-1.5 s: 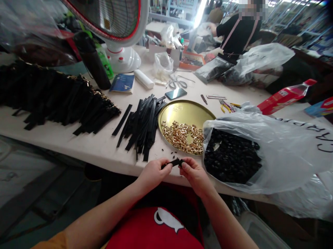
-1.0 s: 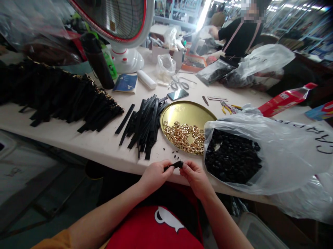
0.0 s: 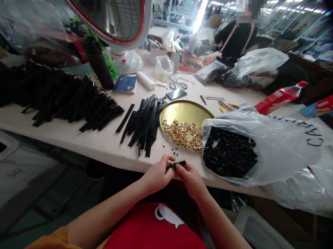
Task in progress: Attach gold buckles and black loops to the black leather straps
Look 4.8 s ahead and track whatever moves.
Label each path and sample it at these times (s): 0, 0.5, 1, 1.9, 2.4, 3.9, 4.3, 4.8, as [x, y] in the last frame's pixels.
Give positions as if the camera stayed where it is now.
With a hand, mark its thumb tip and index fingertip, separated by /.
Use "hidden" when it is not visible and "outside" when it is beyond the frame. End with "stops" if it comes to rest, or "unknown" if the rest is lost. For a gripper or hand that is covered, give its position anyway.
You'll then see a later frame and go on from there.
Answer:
black leather strap with gold buckle: [175, 165] [176, 165] [174, 176] [170, 175] [170, 176] [172, 184] [174, 178] [173, 160]
left hand: [171, 169]/[175, 162] [171, 166]/[170, 173] [173, 173]/[172, 173] [168, 182]/[168, 180] [165, 181]/[167, 180] [171, 186]/[171, 188] [172, 180]/[169, 186] [170, 145]/[167, 143]
right hand: [177, 166]/[175, 165] [177, 166]/[176, 165] [176, 175]/[174, 174] [176, 173]/[179, 169] [177, 177]/[175, 176] [176, 183]/[174, 183] [179, 177]/[178, 175] [186, 158]/[187, 154]

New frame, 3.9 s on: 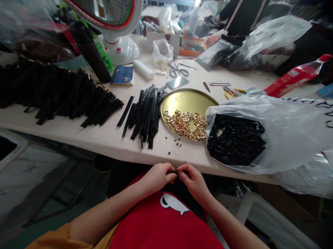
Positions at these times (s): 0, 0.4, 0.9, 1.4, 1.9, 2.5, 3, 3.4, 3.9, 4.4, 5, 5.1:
black leather strap with gold buckle: [176, 174] [178, 168] [176, 150] [173, 148] stops
black leather strap: hidden hidden hidden [149, 109] [173, 159] [168, 174] [168, 167] [168, 171] [177, 160] [177, 160] [179, 155] [179, 155]
small black loop: hidden hidden hidden hidden hidden hidden [214, 131] [198, 146] [192, 154] [185, 159] hidden hidden
left hand: [175, 175]/[175, 177] [175, 170]/[172, 175] [172, 135]/[169, 134] [152, 106]/[151, 99] [170, 162]/[175, 155] [178, 168]/[181, 165] [179, 160]/[185, 152] [179, 163]/[185, 156] [175, 162]/[179, 165] [175, 162]/[176, 168] [176, 155]/[177, 149] [177, 154]/[177, 146]
right hand: [180, 172]/[178, 173] [183, 166]/[182, 164] [190, 148]/[190, 144] [191, 150]/[190, 145] [174, 172]/[172, 165] [217, 141]/[214, 139] [214, 130]/[215, 131] [197, 148]/[203, 149] [192, 154]/[195, 159] [186, 159]/[184, 154] [184, 154]/[183, 151] [182, 153]/[181, 150]

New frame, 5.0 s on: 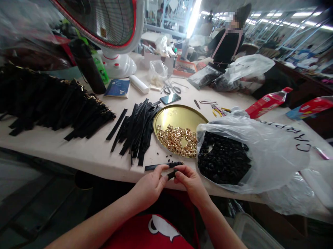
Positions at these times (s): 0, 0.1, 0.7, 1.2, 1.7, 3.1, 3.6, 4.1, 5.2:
black leather strap: [171, 175] [170, 175] [160, 157] [158, 158] [159, 163] [163, 172] [162, 176] [166, 184] [170, 181]
gold buckle: hidden hidden hidden [185, 136] [167, 163] [168, 173] [171, 176] [172, 179] [168, 185]
left hand: [167, 176]/[169, 169] [168, 175]/[169, 164] [160, 157]/[162, 164] [163, 160]/[162, 162] [169, 167]/[167, 164] [165, 176]/[166, 178] [159, 183]/[160, 188] [163, 189]/[163, 196] [169, 183]/[166, 190]
right hand: [175, 174]/[175, 171] [173, 173]/[173, 170] [181, 142]/[180, 143] [184, 138]/[185, 139] [169, 163]/[170, 162] [169, 173]/[169, 173] [174, 177]/[173, 173] [174, 179]/[175, 173] [170, 181]/[171, 186]

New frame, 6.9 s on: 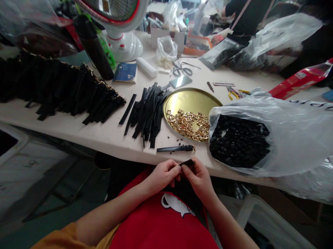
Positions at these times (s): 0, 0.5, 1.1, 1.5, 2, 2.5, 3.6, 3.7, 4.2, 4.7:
black leather strap: [184, 165] [184, 164] [187, 166] [184, 160] [179, 148] [183, 150] [182, 159] [181, 160] [182, 156] [184, 169]
gold buckle: [180, 165] [181, 168] [183, 166] [180, 158] hidden hidden hidden hidden [177, 156] [178, 166]
small black loop: hidden hidden hidden hidden [228, 129] [213, 133] [190, 157] [186, 158] hidden hidden
left hand: [182, 168]/[179, 173] [183, 169]/[179, 174] [184, 169]/[181, 174] [183, 162]/[182, 156] [181, 150]/[179, 154] [187, 152]/[185, 157] [180, 161]/[183, 163] [181, 161]/[183, 165] [178, 160]/[180, 150] [181, 173]/[185, 161]
right hand: [182, 167]/[186, 169] [184, 166]/[183, 166] [187, 167]/[188, 169] [187, 165]/[183, 165] [229, 129]/[231, 130] [213, 136]/[213, 132] [191, 155]/[189, 155] [189, 157]/[189, 155] [186, 155]/[181, 156] [180, 169]/[177, 167]

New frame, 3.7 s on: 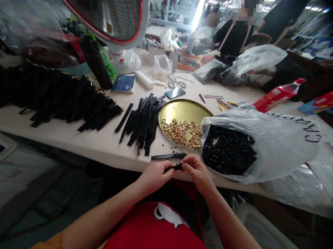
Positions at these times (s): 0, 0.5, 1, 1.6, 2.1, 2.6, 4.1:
black leather strap: [175, 168] [176, 164] [177, 177] [172, 184] [169, 187] [169, 176] [174, 176]
gold buckle: hidden [171, 164] [172, 174] [170, 180] [172, 178] [173, 171] [169, 176]
left hand: [174, 169]/[177, 173] [172, 168]/[174, 159] [174, 181]/[179, 169] [172, 186]/[170, 175] [171, 196]/[175, 171] [169, 179]/[171, 161] [171, 179]/[168, 182]
right hand: [182, 165]/[182, 163] [180, 163]/[175, 164] [173, 177]/[171, 175] [174, 182]/[171, 181] [172, 182]/[172, 177] [176, 175]/[176, 173] [176, 175]/[172, 172]

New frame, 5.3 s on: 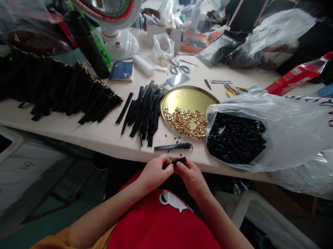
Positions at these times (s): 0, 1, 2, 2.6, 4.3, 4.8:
black leather strap: [177, 163] [177, 169] [173, 178] [170, 184] hidden [167, 154]
gold buckle: [172, 164] [173, 166] [176, 170] [178, 178] hidden hidden
left hand: [171, 166]/[168, 170] [172, 171]/[171, 171] [170, 174]/[176, 174] [171, 189]/[175, 180] unknown
right hand: [178, 165]/[176, 159] [175, 173]/[175, 169] [175, 176]/[178, 170] [177, 182]/[178, 182] unknown

